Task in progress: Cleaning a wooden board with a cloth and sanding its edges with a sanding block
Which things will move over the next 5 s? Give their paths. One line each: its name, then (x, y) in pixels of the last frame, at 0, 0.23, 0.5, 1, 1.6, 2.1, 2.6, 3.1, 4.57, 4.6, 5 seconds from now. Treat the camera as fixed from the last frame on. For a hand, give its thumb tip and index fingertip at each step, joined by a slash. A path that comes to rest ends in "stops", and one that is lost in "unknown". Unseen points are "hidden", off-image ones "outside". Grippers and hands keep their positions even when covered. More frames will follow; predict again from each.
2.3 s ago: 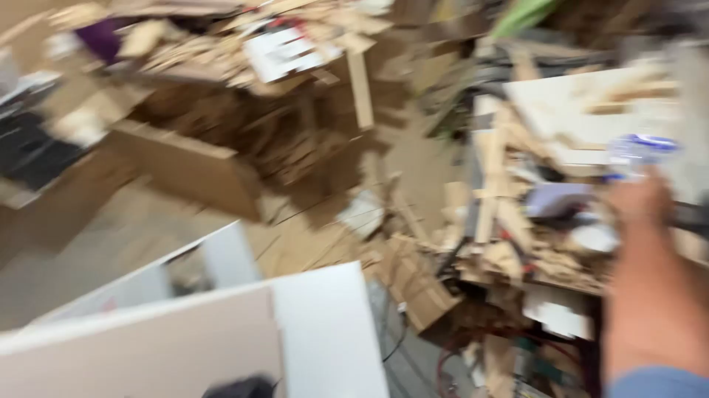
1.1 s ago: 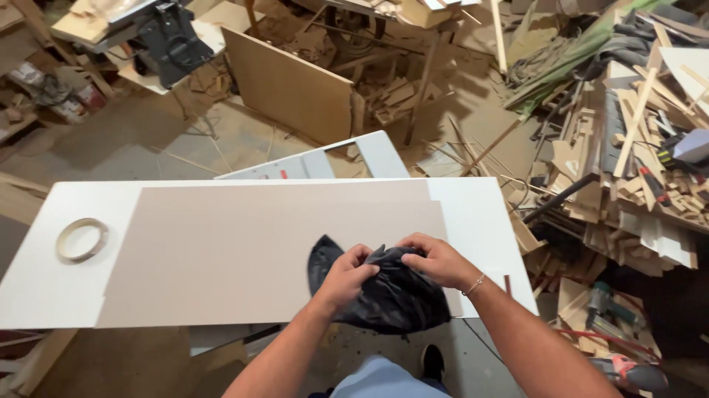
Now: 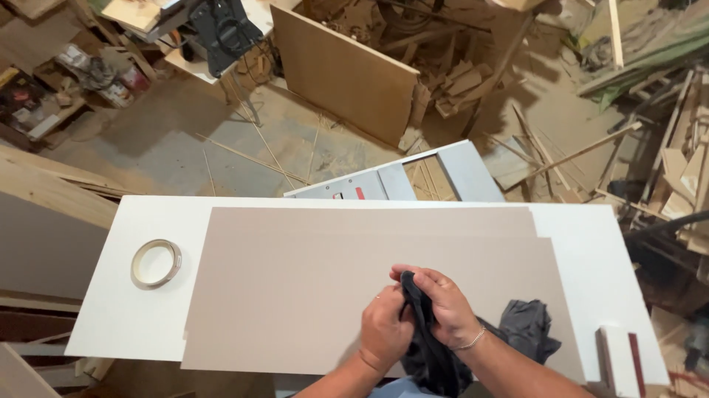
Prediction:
dark grey cloth: (460, 345) (474, 336) (468, 336) (480, 337) (480, 335) (481, 335) (480, 334) (476, 334) (491, 353) stops
left hand: (407, 306)/(410, 294) (384, 322)/(390, 314) (359, 305)/(359, 292) (336, 288)/(333, 263) (337, 289)/(335, 264) (338, 288)/(336, 264) (338, 289)/(336, 264) (336, 288)/(335, 264) (374, 246)/(366, 245) stops
right hand: (414, 276)/(397, 272) (385, 289)/(382, 292) (377, 274)/(377, 274) (386, 257)/(383, 255) (384, 255)/(379, 251) (385, 254)/(379, 247) (385, 258)/(384, 256) (383, 259)/(380, 251) (406, 287)/(412, 282) stops

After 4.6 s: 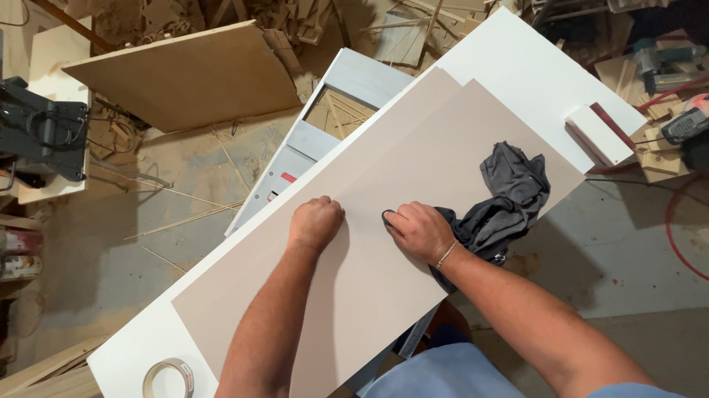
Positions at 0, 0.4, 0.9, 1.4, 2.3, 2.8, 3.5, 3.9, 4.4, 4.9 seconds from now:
dark grey cloth: (498, 216) (499, 216) (498, 213) (497, 215) (475, 212) (466, 214) stops
left hand: (336, 214)/(329, 218) (334, 213)/(329, 219) (331, 207)/(330, 203) (341, 224)/(336, 215) (348, 241)/(309, 217) stops
right hand: (388, 226)/(390, 218) (388, 226)/(390, 218) (389, 227)/(390, 218) (389, 226)/(388, 217) (341, 217)/(340, 212) (345, 221)/(344, 218) (353, 220)/(349, 217) (357, 219)/(353, 216) (342, 225)/(340, 225) (346, 208)/(341, 203)

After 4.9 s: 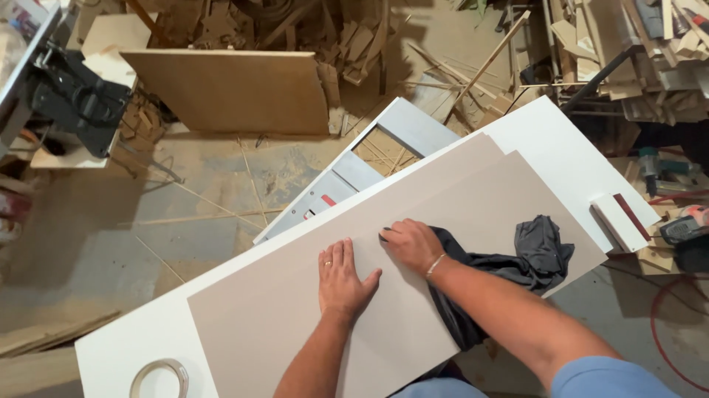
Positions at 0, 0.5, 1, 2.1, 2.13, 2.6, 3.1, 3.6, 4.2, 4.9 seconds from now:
dark grey cloth: (504, 270) (501, 271) (490, 279) (374, 258) (390, 259) (388, 259) (352, 275) (386, 238) (412, 246) (492, 271)
left hand: (382, 273)/(349, 243) (373, 273)/(345, 242) (357, 292)/(328, 268) (269, 351)/(238, 342) (269, 351)/(237, 342) (268, 350)/(238, 343) (269, 349)/(238, 342) (267, 350)/(237, 343) (269, 351)/(238, 342) (273, 353)/(242, 344)
right hand: (386, 240)/(380, 235) (384, 250)/(369, 247) (509, 243)/(513, 230) (364, 211)/(370, 220) (379, 205)/(382, 209) (378, 201)/(384, 216) (327, 260)/(321, 255) (354, 232)/(350, 234) (390, 210)/(390, 219) (498, 240)/(502, 231)

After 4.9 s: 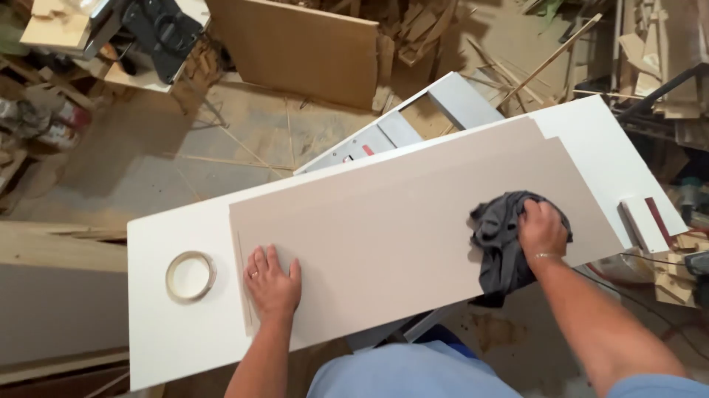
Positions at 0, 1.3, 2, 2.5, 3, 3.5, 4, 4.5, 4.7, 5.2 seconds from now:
dark grey cloth: (507, 243) (391, 274) (301, 274) (351, 297) (499, 255) (475, 232) (470, 233) (482, 227) (458, 234) (475, 234)
left hand: (295, 263)/(271, 249) (285, 369)/(256, 341) (255, 352)/(256, 374) unknown
right hand: (520, 215)/(526, 207) (345, 282)/(344, 278) (251, 243)/(245, 237) (340, 288)/(336, 283) (485, 235)/(488, 226) (436, 208)/(439, 197) (436, 203)/(437, 203) (449, 191)/(450, 193) (423, 207)/(423, 208) (452, 189)/(456, 186)

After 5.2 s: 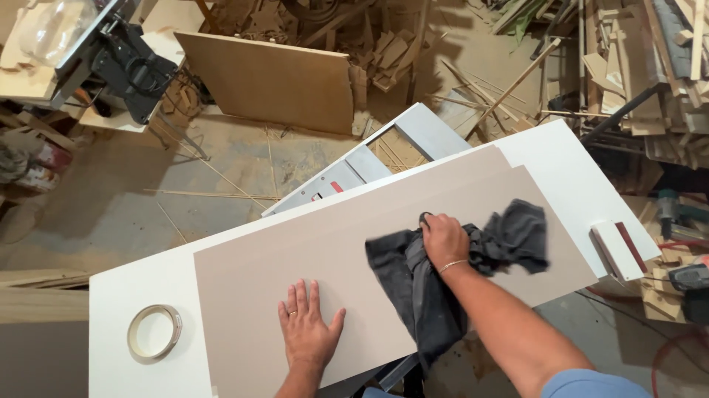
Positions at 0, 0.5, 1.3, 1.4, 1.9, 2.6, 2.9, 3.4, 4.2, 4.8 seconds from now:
dark grey cloth: (449, 271) (443, 266) (438, 268) (424, 278) (446, 257) (435, 262) (426, 276) (450, 259) (384, 291) (386, 290)
right hand: (423, 225)/(427, 222) (400, 233)/(402, 242) (388, 248)/(389, 252) (391, 245)/(392, 247) (428, 220)/(433, 219) (425, 220)/(432, 221) (403, 229)/(406, 234) (420, 216)/(424, 220) (395, 250)/(398, 222) (397, 232)/(409, 213)

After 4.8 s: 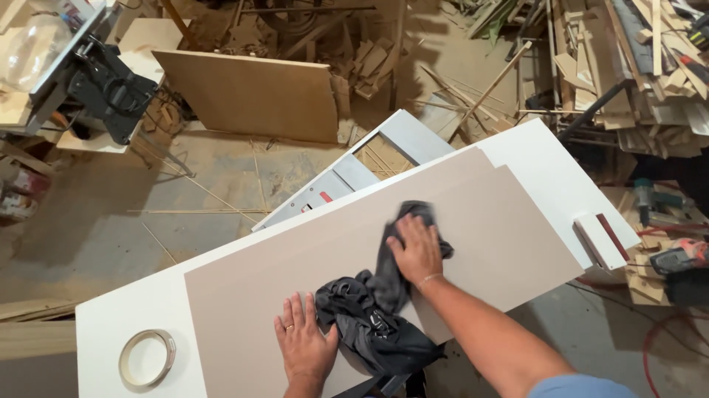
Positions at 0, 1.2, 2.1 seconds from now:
dark grey cloth: (382, 298) (364, 315) (420, 298)
right hand: (389, 240)/(399, 220) (337, 302)/(339, 268) (426, 243)/(431, 228)

